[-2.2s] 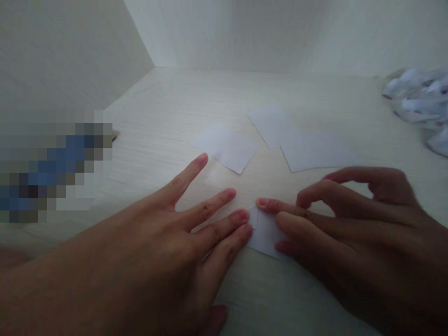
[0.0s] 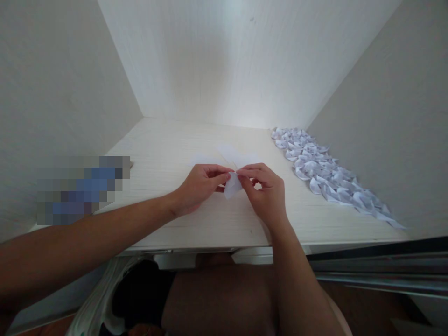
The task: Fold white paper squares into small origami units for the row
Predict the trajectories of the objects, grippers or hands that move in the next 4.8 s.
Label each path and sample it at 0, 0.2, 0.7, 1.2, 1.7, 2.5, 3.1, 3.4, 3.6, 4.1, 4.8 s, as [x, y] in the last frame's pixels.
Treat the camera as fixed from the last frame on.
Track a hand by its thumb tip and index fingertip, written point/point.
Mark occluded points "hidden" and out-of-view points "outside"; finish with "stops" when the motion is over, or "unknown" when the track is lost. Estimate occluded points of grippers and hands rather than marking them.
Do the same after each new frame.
folded white paper piece: [233, 184] [231, 183] [230, 184] [232, 183] [231, 185] [231, 183] [231, 186] [232, 199] [234, 198] [230, 198] [231, 202]
left hand: [240, 175]/[237, 176] [238, 172]/[234, 174] [239, 174]/[235, 174] [236, 175]/[236, 175] [235, 175]/[235, 177] [235, 173]/[237, 175] [233, 176]/[234, 174] [229, 193]/[228, 196] [229, 197]/[225, 200] [228, 197]/[224, 194] [227, 197]/[229, 198]
right hand: [242, 175]/[234, 175] [241, 176]/[231, 176] [238, 179]/[229, 178] [244, 177]/[233, 174] [239, 183]/[233, 184] [237, 176]/[238, 176] [237, 182]/[236, 179] [239, 189]/[236, 190] [238, 189]/[233, 189] [240, 195]/[231, 195] [240, 200]/[228, 199]

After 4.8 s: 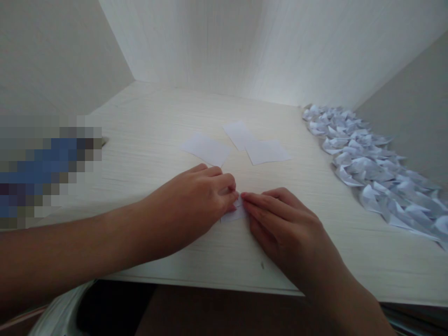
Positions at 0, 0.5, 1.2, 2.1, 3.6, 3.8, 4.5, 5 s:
folded white paper piece: [236, 210] [238, 207] [241, 208] [248, 220] [244, 209] [243, 210] [248, 177] [239, 163]
left hand: [231, 202]/[234, 201] [230, 208]/[229, 206] [245, 243]/[232, 223] [257, 258]/[239, 213] [238, 205]/[239, 195] [236, 210]/[234, 197] [247, 190]/[241, 176] [238, 173]/[243, 149]
right hand: [250, 212]/[232, 207] [250, 210]/[234, 207] [250, 211]/[236, 207] [258, 237]/[251, 205] [240, 225]/[252, 197] [241, 228]/[252, 197] [250, 189]/[251, 174] [238, 168]/[244, 150]

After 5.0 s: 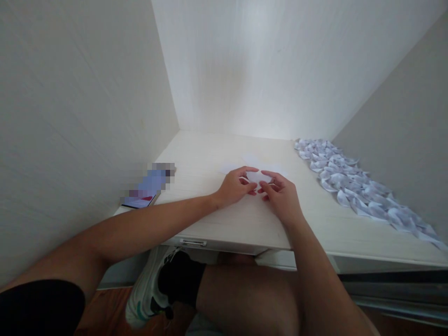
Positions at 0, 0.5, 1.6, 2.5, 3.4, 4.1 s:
folded white paper piece: [258, 179] [259, 182] [261, 180] [269, 184] [271, 184] [269, 188]
left hand: [258, 185]/[259, 171] [263, 186]/[257, 179] [266, 185]/[251, 174] [265, 185]/[258, 183] [266, 183]/[265, 182] [269, 177]/[266, 182]
right hand: [259, 182]/[259, 172] [263, 184]/[263, 180] [263, 183]/[270, 176] [272, 183]/[282, 183] [276, 181]/[272, 183] [269, 185]/[269, 188]

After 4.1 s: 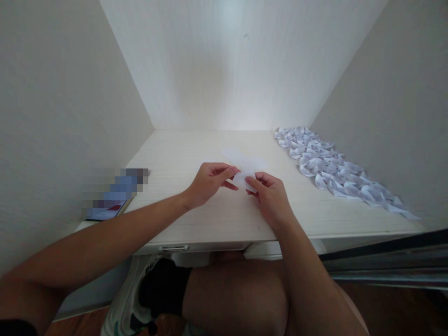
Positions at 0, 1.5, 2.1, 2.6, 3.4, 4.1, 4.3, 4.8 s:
left hand: [241, 168]/[241, 174] [239, 185]/[238, 178] [241, 177]/[237, 172] [239, 175]/[237, 170] [239, 180]/[231, 177] [240, 179]/[236, 177] [238, 185]/[242, 176] [239, 181]/[240, 177]
right hand: [244, 177]/[245, 180] [240, 181]/[241, 183] [250, 173]/[250, 171] [255, 171]/[252, 176] [253, 176]/[250, 184] [253, 174]/[251, 183] [255, 174]/[252, 181] [255, 173]/[253, 174]

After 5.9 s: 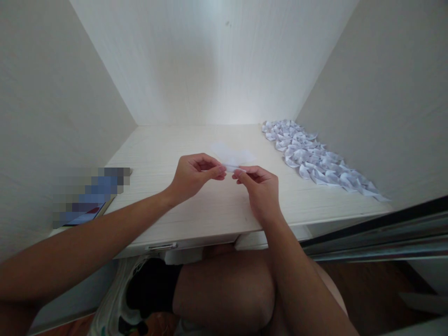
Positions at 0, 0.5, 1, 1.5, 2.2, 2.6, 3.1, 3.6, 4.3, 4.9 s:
folded white paper piece: [230, 168] [231, 166] [228, 161] [222, 154] [219, 156] [218, 156] [224, 158] [224, 162] stops
left hand: [228, 168]/[221, 168] [230, 168]/[220, 164] [224, 162]/[212, 161] [217, 157]/[210, 152] [214, 156]/[206, 148] [215, 158]/[206, 149] [220, 158]/[213, 155] [221, 157]/[216, 164] [222, 165]/[219, 160] [224, 167]/[218, 159]
right hand: [234, 170]/[237, 170] [231, 169]/[240, 166] [231, 162]/[245, 164] [229, 159]/[235, 156] [228, 157]/[226, 159] [227, 160]/[222, 163] [230, 160]/[226, 170] [231, 164]/[227, 171] [230, 164]/[230, 171] [225, 167]/[229, 158]

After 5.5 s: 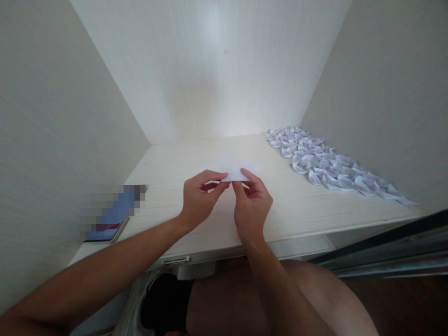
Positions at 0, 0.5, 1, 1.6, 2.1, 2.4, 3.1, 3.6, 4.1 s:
folded white paper piece: [234, 175] [242, 184] [241, 182] [237, 182] [238, 182] [237, 183] [234, 187] [238, 186] [241, 196]
left hand: [232, 182]/[228, 176] [230, 191]/[238, 185] [228, 190]/[235, 185] [227, 190]/[238, 190] [227, 187]/[236, 187] [228, 186]/[237, 186] [229, 186]/[234, 182] [234, 190]/[239, 180] [242, 201]/[247, 191]
right hand: [235, 178]/[239, 169] [246, 185]/[245, 181] [243, 184]/[238, 177] [230, 178]/[232, 172] [231, 178]/[229, 172] [232, 181]/[228, 174] [230, 183]/[230, 178] [232, 182]/[235, 182] [234, 195]/[236, 190]

